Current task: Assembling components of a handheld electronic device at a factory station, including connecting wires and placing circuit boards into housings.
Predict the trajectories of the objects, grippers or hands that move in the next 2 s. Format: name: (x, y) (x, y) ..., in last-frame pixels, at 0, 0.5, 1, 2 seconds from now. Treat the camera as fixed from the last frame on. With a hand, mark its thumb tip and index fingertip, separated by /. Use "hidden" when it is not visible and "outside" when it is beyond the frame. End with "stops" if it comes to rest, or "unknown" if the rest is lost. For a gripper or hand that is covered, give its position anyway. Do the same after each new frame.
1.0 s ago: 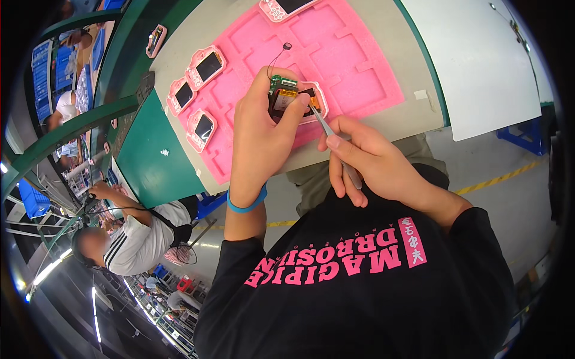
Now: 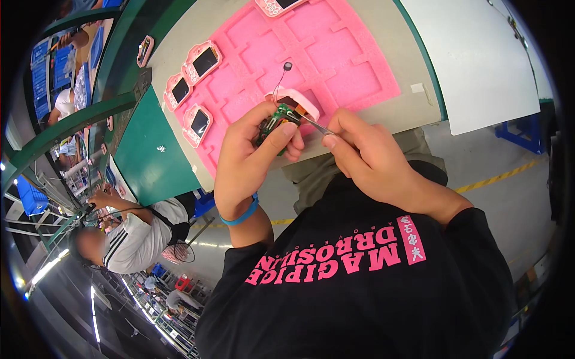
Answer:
pink device housing with green circuit board and wired speaker: (289, 112) (291, 113) (300, 105) (310, 97)
metal tweezers: (323, 131) (327, 132) (338, 123) (331, 98)
left hand: (292, 128)/(297, 119) (294, 126)/(301, 119) (311, 108)/(319, 106) (308, 123)/(287, 85)
right hand: (330, 143)/(333, 147) (337, 139)/(340, 139) (353, 138)/(348, 135) (347, 99)/(324, 91)

